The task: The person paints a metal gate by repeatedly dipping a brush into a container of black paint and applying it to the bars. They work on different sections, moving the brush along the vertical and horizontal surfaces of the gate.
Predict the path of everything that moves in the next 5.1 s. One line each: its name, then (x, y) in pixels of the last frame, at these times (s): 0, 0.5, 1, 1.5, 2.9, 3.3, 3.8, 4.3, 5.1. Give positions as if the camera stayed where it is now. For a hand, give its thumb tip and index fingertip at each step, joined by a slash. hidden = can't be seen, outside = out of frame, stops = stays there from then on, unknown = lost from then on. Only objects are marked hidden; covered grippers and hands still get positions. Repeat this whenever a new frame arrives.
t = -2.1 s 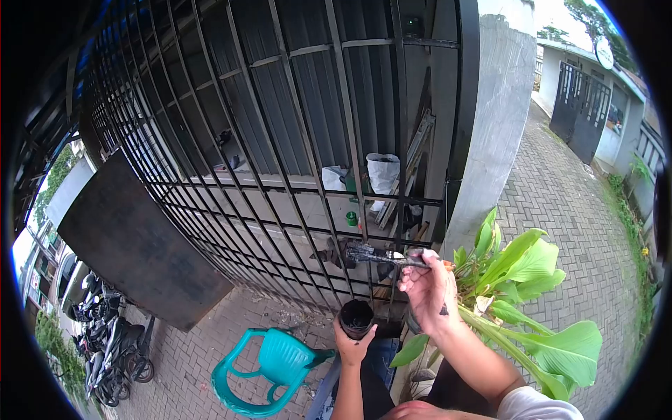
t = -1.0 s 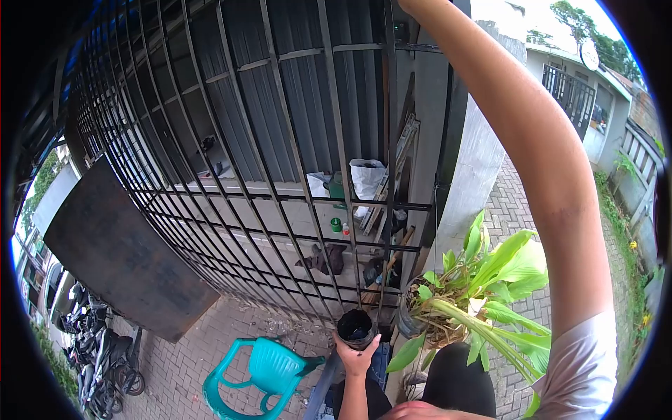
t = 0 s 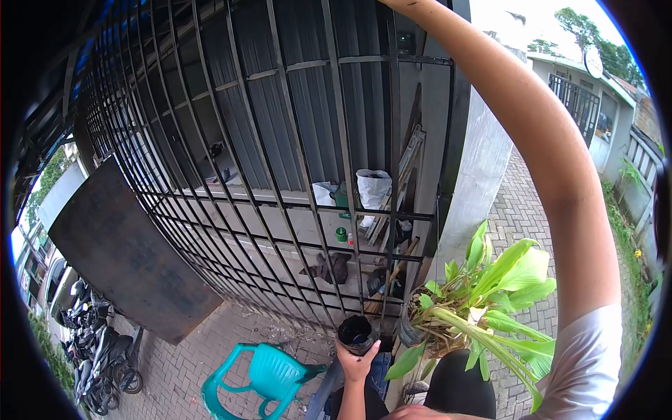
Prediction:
paintbrush with orange handle: hidden (345, 42) (350, 40) (349, 13) (375, 43) (363, 55) (388, 38) (365, 32) (349, 43)
right hand: outside (341, 33)/(344, 32) (348, 44)/(347, 36) (349, 7)/(351, 7) (367, 37)/(372, 37) (360, 50)/(366, 49) (368, 42)/(382, 44) (365, 44)/(374, 38) (346, 48)/(363, 43)

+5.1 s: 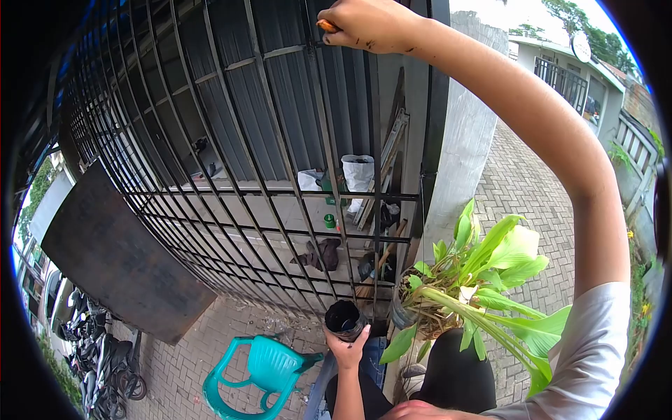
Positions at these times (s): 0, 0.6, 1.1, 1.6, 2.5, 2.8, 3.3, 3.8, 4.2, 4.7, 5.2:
paintbrush with orange handle: (324, 26) (306, 12) (322, 72) (335, 128) (334, 117) (338, 157) (344, 196) (341, 173) (340, 162) (344, 204) (349, 222)
right hand: (321, 31)/(339, 26) (305, 25)/(322, 18) (303, 16)/(319, 12) (336, 133)/(336, 125) (344, 133)/(347, 129) (336, 162)/(343, 157) (352, 209)/(351, 201) (355, 195)/(351, 187) (351, 182)/(350, 176) (355, 216)/(352, 210) (361, 241)/(355, 231)

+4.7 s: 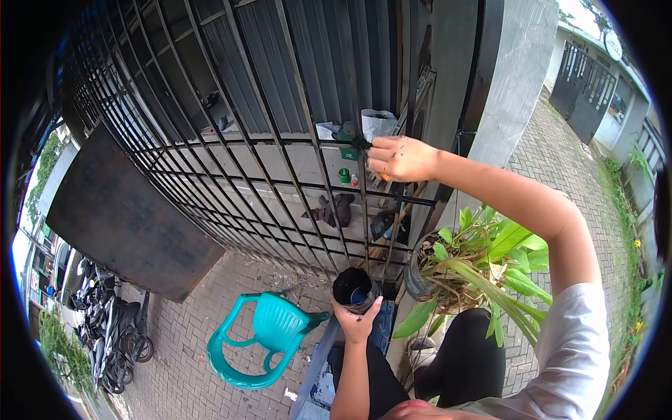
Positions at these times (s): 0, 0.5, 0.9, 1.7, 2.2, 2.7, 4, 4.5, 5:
paintbrush with orange handle: (369, 155) (372, 177) (374, 139) (354, 152) (357, 148) (360, 143) (393, 188) (401, 189) (403, 190)
right hand: (381, 171)/(378, 163) (384, 199)/(379, 188) (386, 162)/(385, 155) (366, 165)/(366, 162) (374, 165)/(377, 161) (357, 149)/(360, 142) (393, 197)/(393, 188) (399, 196)/(400, 188) (400, 198)/(400, 189)

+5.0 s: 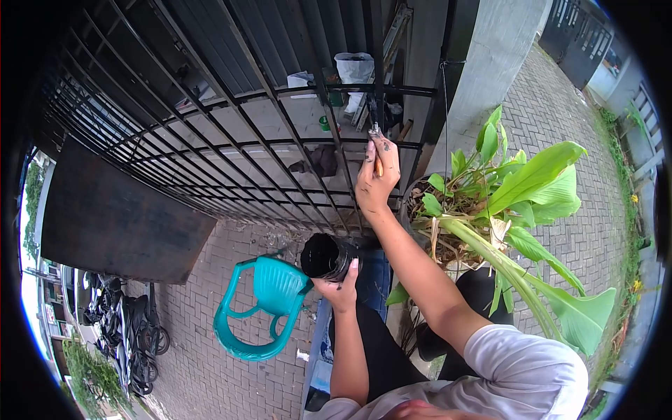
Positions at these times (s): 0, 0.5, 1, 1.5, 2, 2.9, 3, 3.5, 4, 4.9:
paintbrush with orange handle: (376, 134) (369, 136) (364, 130) (375, 129) (373, 128) (354, 79) (353, 78) (378, 81) (368, 95) (315, 118)
right hand: (374, 144)/(373, 134) (367, 147)/(366, 136) (362, 143)/(361, 133) (371, 140)/(371, 129) (366, 140)/(367, 127) (360, 70)/(361, 71) (359, 63)/(362, 63) (377, 70)/(379, 73) (359, 88)/(362, 92) (312, 134)/(310, 127)

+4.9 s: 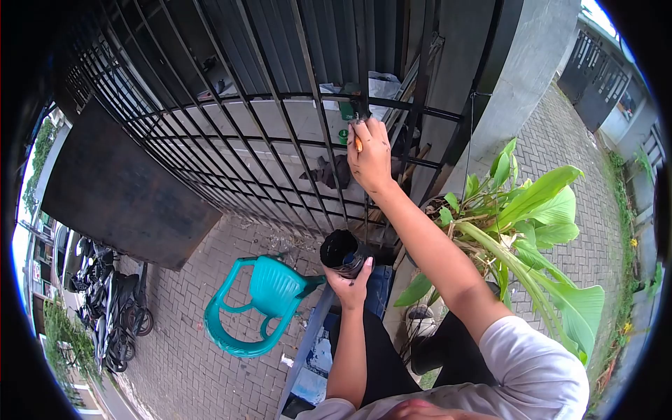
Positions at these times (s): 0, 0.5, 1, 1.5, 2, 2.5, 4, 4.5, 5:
paintbrush with orange handle: (357, 123) (351, 127) (326, 135) (322, 127) (319, 151) (311, 117) (335, 69) (327, 58) (325, 64)
left hand: (369, 259)/(338, 246) (367, 261)/(336, 247) (366, 259)/(335, 247) (365, 260)/(334, 247) (365, 258)/(331, 246) (358, 257)/(325, 248) stops
right hand: (351, 137)/(351, 130) (347, 138)/(348, 131) (328, 150)/(320, 138) (315, 158)/(315, 144) (312, 174)/(311, 161) (305, 140)/(304, 130) (330, 63)/(336, 69) (318, 61)/(328, 70) (317, 73)/(328, 80)

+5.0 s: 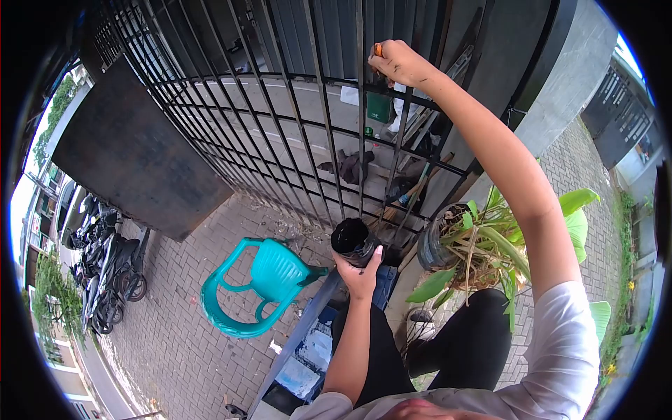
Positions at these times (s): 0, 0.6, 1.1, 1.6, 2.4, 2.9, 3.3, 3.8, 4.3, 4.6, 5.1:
paintbrush with orange handle: (377, 55) (371, 78) (364, 81) (373, 80) (380, 92) (382, 80) (381, 93) (383, 96) (384, 84) (383, 79) (389, 29)
right hand: (368, 61)/(377, 71) (369, 85)/(374, 84) (364, 88)/(372, 85) (374, 91)/(382, 88) (381, 97)/(387, 94) (372, 80)/(374, 79) (376, 90)/(378, 91) (382, 94)/(382, 97) (391, 81)/(388, 83) (387, 78)/(384, 80) (394, 39)/(389, 40)

